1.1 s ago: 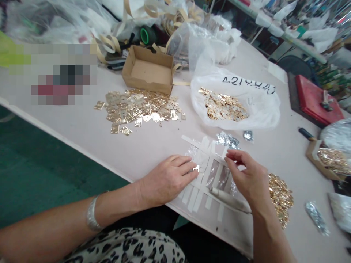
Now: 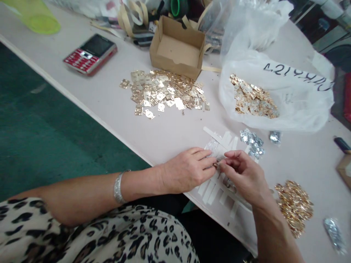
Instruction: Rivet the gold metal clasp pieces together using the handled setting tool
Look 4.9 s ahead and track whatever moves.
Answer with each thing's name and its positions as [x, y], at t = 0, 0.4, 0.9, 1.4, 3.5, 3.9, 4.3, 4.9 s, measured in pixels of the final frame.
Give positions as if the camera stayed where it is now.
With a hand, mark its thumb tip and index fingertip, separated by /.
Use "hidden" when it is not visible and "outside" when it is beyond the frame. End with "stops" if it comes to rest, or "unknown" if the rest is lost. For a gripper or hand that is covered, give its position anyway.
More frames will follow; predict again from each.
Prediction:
white-handled setting tool: [233, 189] [237, 193] [244, 198] [250, 203] hidden [252, 179] [306, 234] [263, 193]
gold clasp plate: [216, 165] [217, 164] [215, 165] [217, 165] [215, 165] [216, 163] [231, 168] [216, 168]
left hand: [211, 174]/[213, 170] [210, 174]/[212, 170] [210, 175]/[213, 170] [211, 174]/[215, 169] [209, 173]/[207, 172] [211, 171]/[209, 170] [220, 167]/[220, 168] [207, 184]/[214, 176]
right hand: [219, 164]/[224, 157] [219, 164]/[221, 159] [222, 164]/[218, 159] [242, 202]/[244, 192] unknown

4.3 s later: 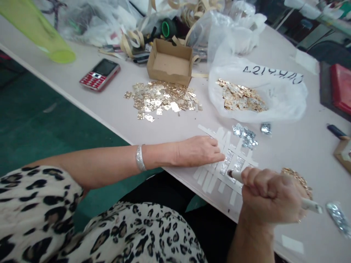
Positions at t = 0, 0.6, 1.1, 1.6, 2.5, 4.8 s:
white-handled setting tool: [273, 190] [249, 172] [236, 162] [220, 156] [240, 174] [265, 187]
gold clasp plate: [225, 158] [211, 158] [210, 158] [208, 157] [212, 159] hidden
left hand: [215, 157]/[215, 159] [204, 173]/[210, 166] [203, 172]/[209, 165] [203, 170]/[203, 166] [211, 163]/[213, 157] [196, 129]/[201, 129]
right hand: [278, 179]/[275, 200] [274, 166]/[271, 183] [258, 162]/[259, 175] [230, 153]/[232, 171] [229, 172]/[232, 167] [244, 178]/[247, 172]

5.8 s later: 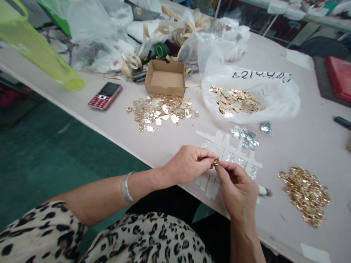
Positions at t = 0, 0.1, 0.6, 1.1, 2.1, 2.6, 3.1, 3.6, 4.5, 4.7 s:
white-handled setting tool: [261, 190] [261, 190] [261, 190] [261, 190] [261, 190] [261, 190] [261, 190] [261, 190] [261, 190] [234, 179]
gold clasp plate: [216, 161] [216, 161] [223, 165] [216, 165] [213, 162] [213, 162] [212, 163] [212, 164] [211, 165] [213, 162]
small gold clasp fitting: [217, 163] [217, 163] [224, 166] hidden hidden hidden hidden hidden hidden hidden
small silver washer: hidden hidden hidden hidden hidden [235, 134] [225, 151] [213, 159] hidden hidden
left hand: [213, 162]/[221, 162] [212, 162]/[221, 162] [216, 164]/[221, 164] [213, 171]/[217, 169] [209, 173]/[215, 170] stops
right hand: [218, 167]/[218, 164] [218, 166]/[219, 163] [230, 169]/[231, 165] [271, 164]/[268, 160] [240, 138]/[240, 135] [237, 137]/[235, 132] [225, 154]/[227, 146] [218, 163]/[212, 156] [225, 170]/[225, 164] [232, 181]/[232, 172]

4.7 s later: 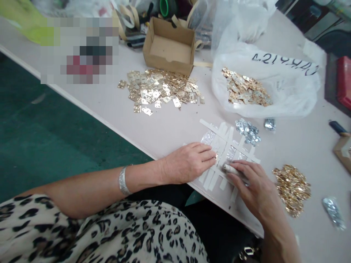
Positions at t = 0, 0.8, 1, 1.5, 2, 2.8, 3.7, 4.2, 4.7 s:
white-handled setting tool: [240, 176] [245, 164] [247, 163] [251, 165] [246, 166] [275, 185] [250, 170] [254, 173] [271, 173]
gold clasp plate: [216, 156] [215, 158] [214, 157] [214, 157] [212, 157] [227, 157] [217, 159] [214, 159] [217, 157]
left hand: [211, 167]/[215, 163] [209, 166]/[213, 163] [209, 167]/[212, 164] [210, 167]/[212, 164] [210, 168]/[209, 165] [218, 159]/[220, 159] [209, 168]/[217, 166] [209, 169]/[216, 168] [209, 165]/[208, 163]
right hand: [232, 176]/[232, 167] [271, 154]/[269, 171] [274, 154]/[270, 171] [279, 158]/[273, 176] [240, 149]/[243, 171] [292, 173]/[288, 201] [278, 168]/[274, 183] [277, 170]/[272, 187] [310, 176]/[314, 201]

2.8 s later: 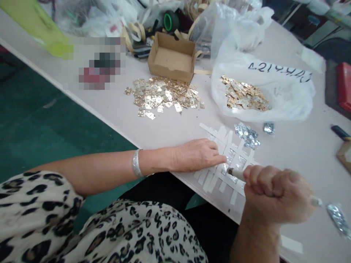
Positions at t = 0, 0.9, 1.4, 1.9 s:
white-handled setting tool: [273, 186] [250, 171] [244, 167] [256, 168]
gold clasp plate: [226, 159] [216, 161] [214, 161] [216, 159]
left hand: [217, 161]/[219, 161] [208, 169]/[216, 168] [208, 170]/[216, 170] [208, 167]/[207, 165]
right hand: [286, 173]/[283, 201] [276, 170]/[273, 185] [274, 171]/[269, 188] [301, 176]/[307, 200]

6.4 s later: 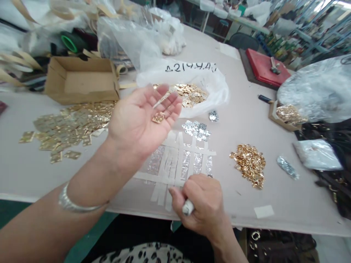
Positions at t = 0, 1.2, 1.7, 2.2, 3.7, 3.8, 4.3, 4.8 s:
white-handled setting tool: [190, 204] [186, 172] stops
gold clasp plate: [159, 118] [70, 153] hidden hidden hidden hidden hidden hidden
small gold clasp fitting: hidden hidden hidden [219, 158] [165, 164] [162, 160] hidden hidden
left hand: [156, 81]/[165, 82] [58, 155]/[77, 151] [66, 155]/[65, 157] unknown

